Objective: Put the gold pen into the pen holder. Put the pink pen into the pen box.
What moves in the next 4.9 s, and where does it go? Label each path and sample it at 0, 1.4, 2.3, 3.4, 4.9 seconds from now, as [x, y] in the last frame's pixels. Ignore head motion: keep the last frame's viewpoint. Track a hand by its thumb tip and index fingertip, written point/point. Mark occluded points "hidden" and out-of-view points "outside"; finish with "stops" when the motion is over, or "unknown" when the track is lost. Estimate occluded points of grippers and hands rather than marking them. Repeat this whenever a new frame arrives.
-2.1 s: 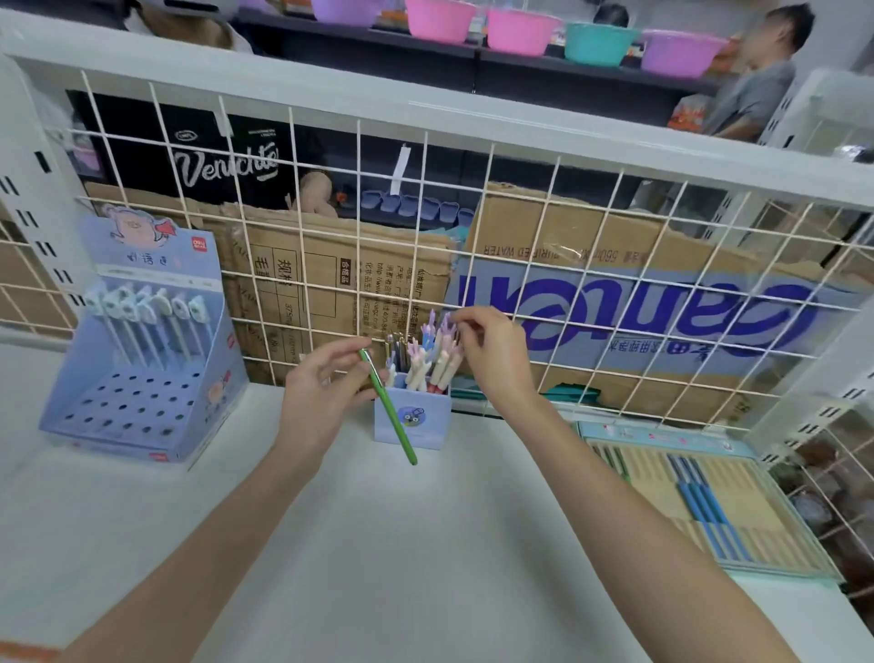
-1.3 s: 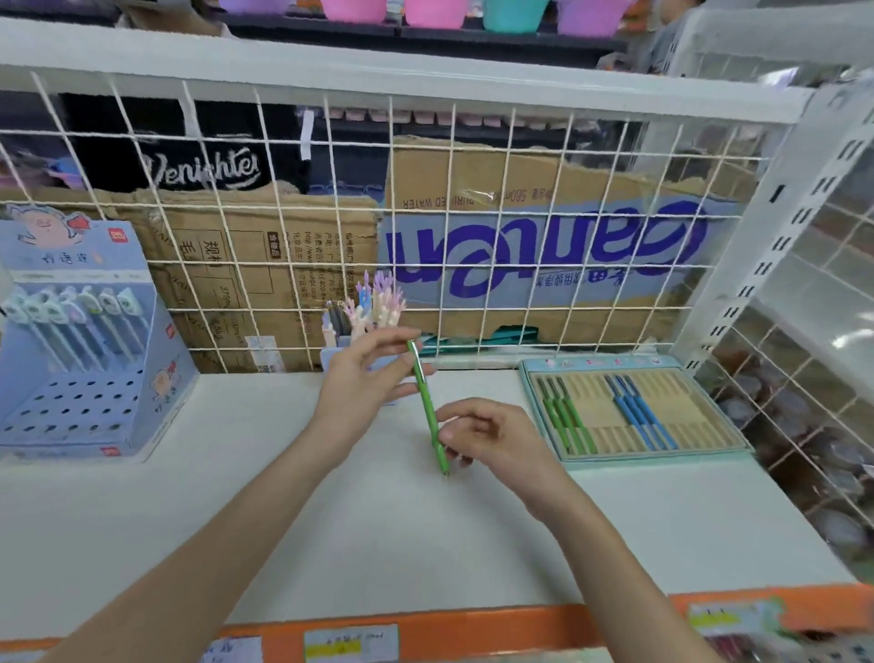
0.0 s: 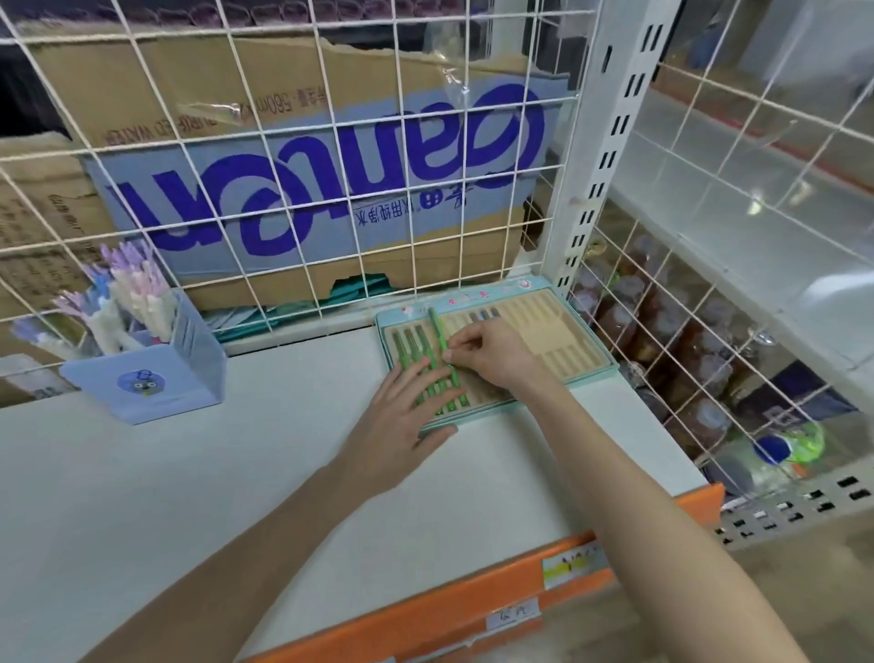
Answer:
right hand: [444, 357]/[447, 354] [469, 341]/[433, 326] [474, 319]/[444, 303] outside outside

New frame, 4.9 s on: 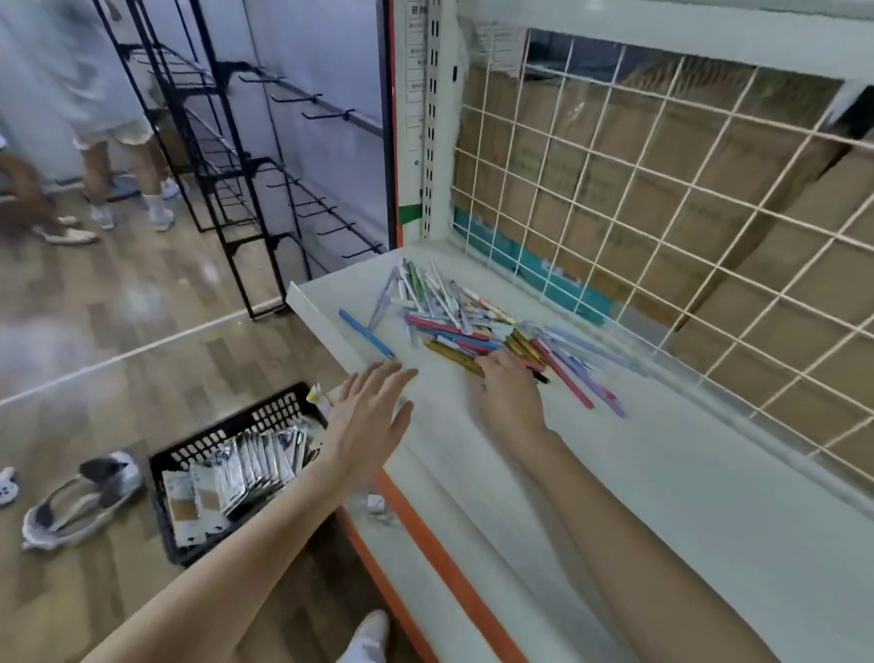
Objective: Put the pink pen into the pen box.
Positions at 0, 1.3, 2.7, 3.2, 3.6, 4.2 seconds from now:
gold pen: [453, 357] [419, 339] outside outside outside outside
pale blue pen with oval topper: hidden [467, 351] outside outside outside outside
left hand: [410, 403]/[412, 377] [413, 319]/[417, 314] outside outside outside outside
right hand: [487, 379]/[477, 352] [491, 364]/[486, 343] outside outside unknown

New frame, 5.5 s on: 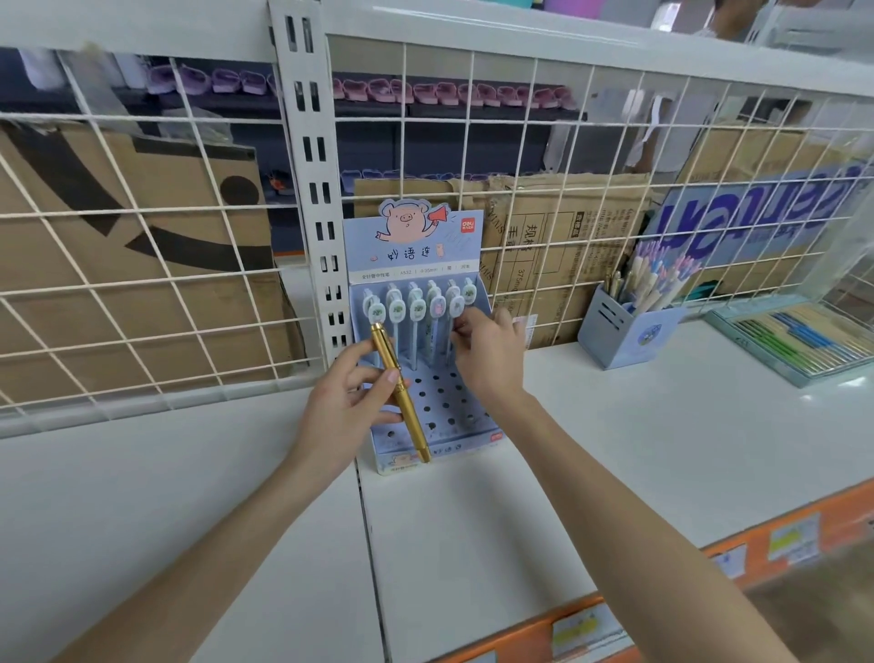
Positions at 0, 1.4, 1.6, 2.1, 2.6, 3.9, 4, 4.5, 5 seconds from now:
gold pen: [400, 392] [496, 427] [575, 419] [706, 323] [632, 238] [629, 285] [626, 285] [618, 287] [618, 287]
left hand: [394, 372]/[393, 343] [488, 406]/[484, 371] [573, 404]/[557, 364] [716, 321]/[682, 269] [633, 244]/[603, 196] [622, 300]/[631, 264] [615, 298]/[623, 264] [614, 304]/[615, 281] [576, 471]/[542, 418]
right hand: [461, 327]/[461, 325] [530, 473]/[524, 469] [606, 489]/[602, 486] [726, 399]/[726, 388] [694, 317]/[683, 305] [687, 335]/[656, 314] [679, 342]/[654, 315] [679, 362]/[655, 319] [606, 485]/[585, 422]

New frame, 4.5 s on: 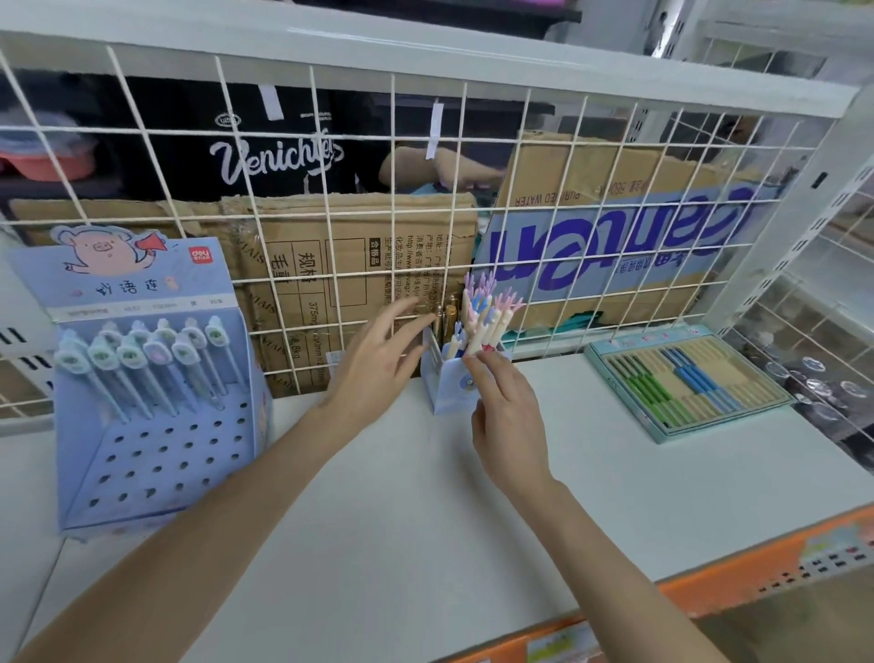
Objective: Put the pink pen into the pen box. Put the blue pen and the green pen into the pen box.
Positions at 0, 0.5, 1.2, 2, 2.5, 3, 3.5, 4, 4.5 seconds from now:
left hand: [418, 346]/[426, 318] [227, 583]/[224, 504] unknown
right hand: [494, 415]/[470, 364] [344, 573]/[327, 496] outside outside outside outside outside outside outside

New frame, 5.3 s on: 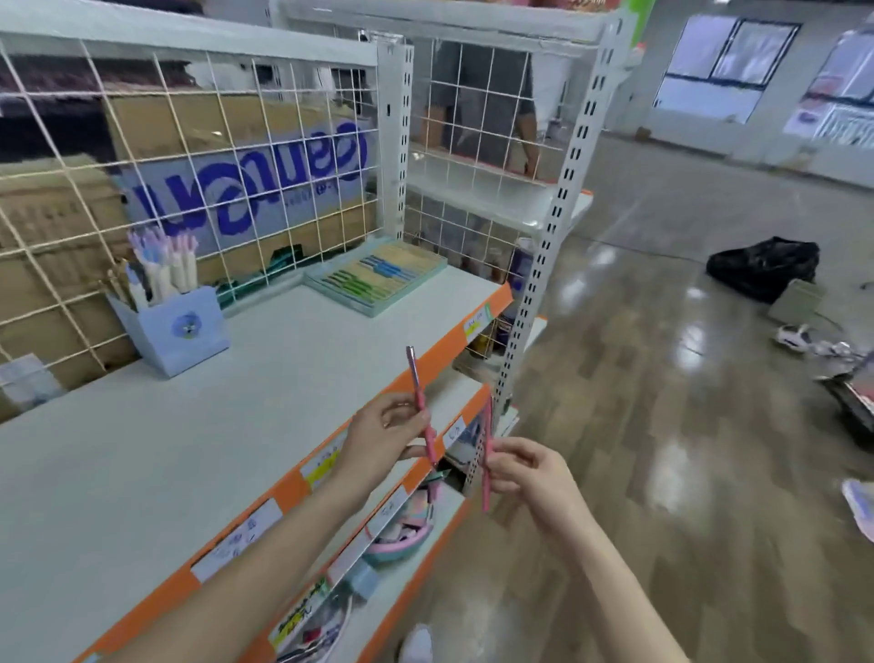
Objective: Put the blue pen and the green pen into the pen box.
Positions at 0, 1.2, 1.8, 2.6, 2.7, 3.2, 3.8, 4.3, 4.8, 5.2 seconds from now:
pink pen: [422, 406] [410, 248] [401, 252] [396, 254] [396, 253] [398, 252] [404, 249] [408, 237] [409, 264] [405, 270]
pink pen: [488, 454] [425, 238] [415, 253] [419, 260] stops
left hand: [425, 418]/[424, 406] [413, 257]/[411, 249] [404, 258]/[397, 254] [402, 259]/[391, 256] [402, 258]/[392, 255] [405, 257]/[394, 254] [410, 257]/[402, 249] [412, 249]/[403, 241] [426, 260]/[419, 264] [423, 261]/[419, 266]
right hand: [488, 467]/[482, 457] [427, 246]/[422, 243] [416, 255]/[406, 249] [403, 251]/[390, 246] [404, 250]/[392, 246] [403, 251]/[392, 249] [394, 233]/[381, 223] [396, 219]/[384, 214] [389, 244]/[385, 244] [386, 254]/[381, 253]

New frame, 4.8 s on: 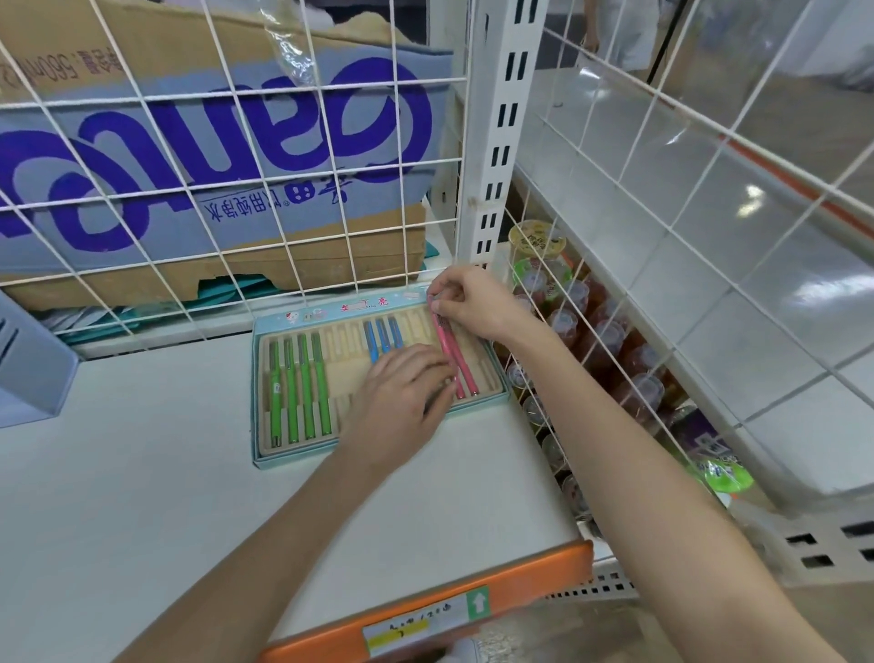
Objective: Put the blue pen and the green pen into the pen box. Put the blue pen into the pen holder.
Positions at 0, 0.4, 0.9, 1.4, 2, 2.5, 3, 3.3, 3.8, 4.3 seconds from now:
left hand: [453, 381]/[452, 372] [449, 378]/[450, 375] [448, 375]/[447, 376] [447, 376]/[448, 378] [371, 363]/[378, 344] outside unknown
right hand: [430, 306]/[428, 301] [426, 316]/[423, 309] [424, 317]/[422, 307] [422, 313]/[422, 304] [439, 311]/[427, 292] outside outside unknown

